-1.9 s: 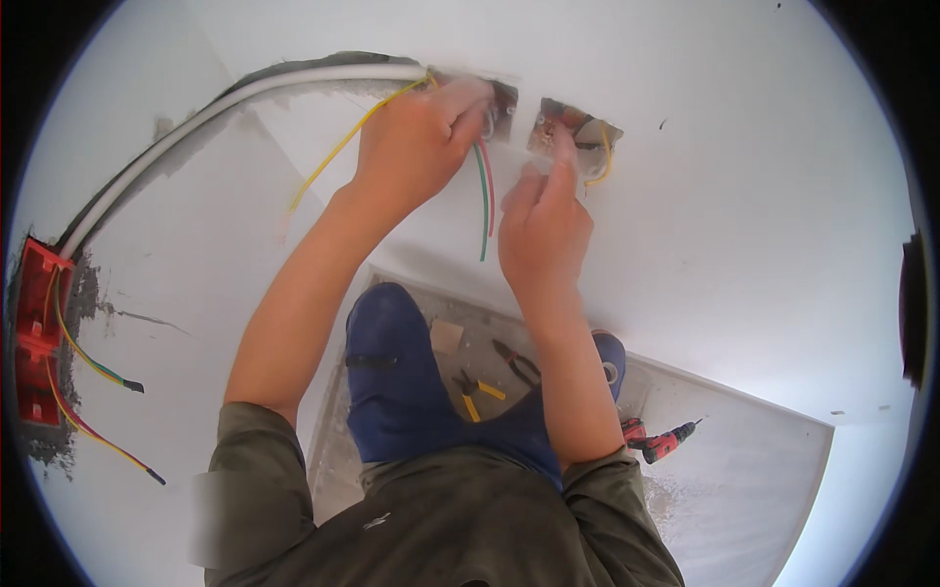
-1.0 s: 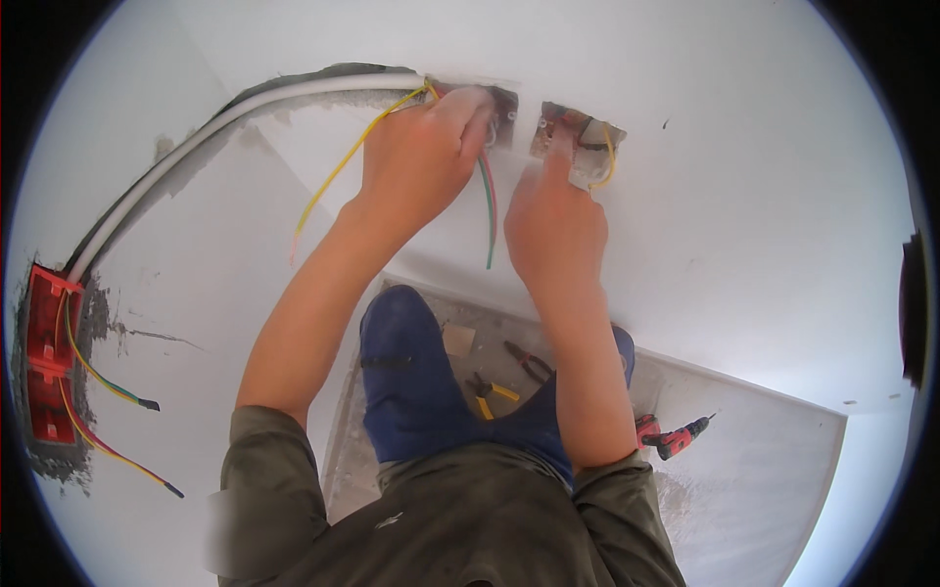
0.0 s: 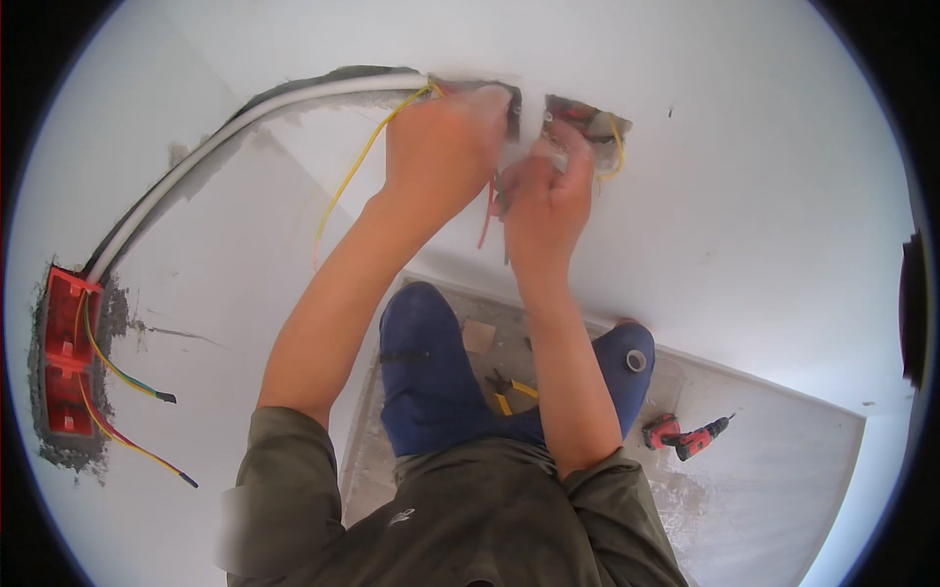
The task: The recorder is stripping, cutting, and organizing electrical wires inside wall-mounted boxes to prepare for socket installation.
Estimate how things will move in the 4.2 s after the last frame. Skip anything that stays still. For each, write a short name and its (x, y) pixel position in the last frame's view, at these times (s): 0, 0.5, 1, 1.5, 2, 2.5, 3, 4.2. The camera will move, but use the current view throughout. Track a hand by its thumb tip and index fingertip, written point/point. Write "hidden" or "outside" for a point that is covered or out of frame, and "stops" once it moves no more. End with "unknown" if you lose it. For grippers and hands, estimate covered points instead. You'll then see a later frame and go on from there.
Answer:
left hand: (492, 116)/(492, 101) (487, 115)/(491, 101) (488, 120)/(491, 105) (490, 109)/(493, 98) (491, 114)/(492, 105) (495, 110)/(496, 102) (502, 108)/(503, 94) (407, 115)/(425, 93)
right hand: (540, 148)/(548, 126) (551, 138)/(548, 124) (549, 145)/(554, 123) (552, 136)/(548, 125) (556, 133)/(549, 123) (560, 127)/(548, 122) (563, 129)/(551, 127) (544, 361)/(544, 360)

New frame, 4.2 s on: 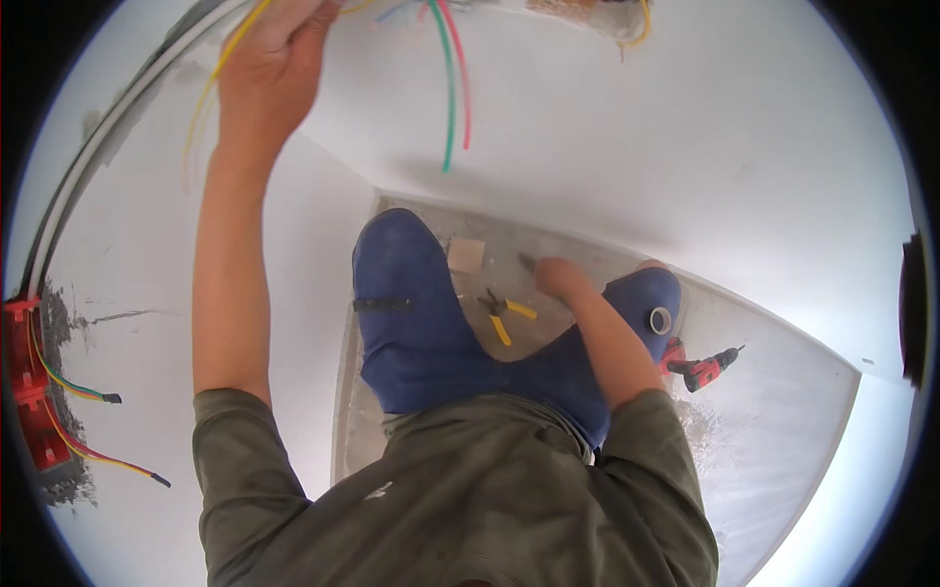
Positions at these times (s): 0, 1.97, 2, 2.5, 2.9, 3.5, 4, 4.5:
black-handled pliers: (533, 267) (590, 148) (592, 138) (586, 74) (597, 66) (660, 309) (610, 301) (615, 307)
yellow electrical wire: (357, 7) outside outside outside outside (619, 107) (571, 121) (590, 104)
left hand: outside (358, 7)/outside (359, 8)/outside (356, 18)/outside (362, 20)/outside (388, 19)/outside (549, 166)/(562, 131) (605, 152)/(626, 159)
right hand: (539, 277)/(539, 275) (595, 236)/(554, 200) (595, 218)/(552, 189) (588, 97)/(555, 100) (609, 91)/(564, 107) (655, 376)/(620, 334) (607, 376)/(574, 330) (592, 358)/(575, 318)

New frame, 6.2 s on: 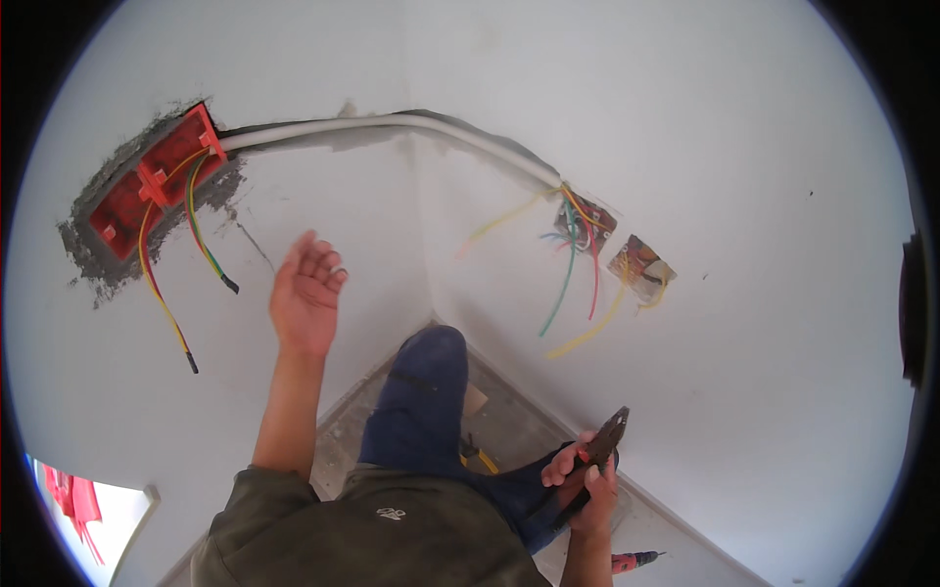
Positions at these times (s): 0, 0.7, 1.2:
black-handled pliers: (595, 455) (593, 325) (603, 313)
left hand: (292, 258)/(316, 234) (199, 239)/(229, 208) (414, 258)/(440, 252)
right hand: (595, 469)/(584, 439) (592, 258)/(563, 255) (618, 243)/(602, 238)

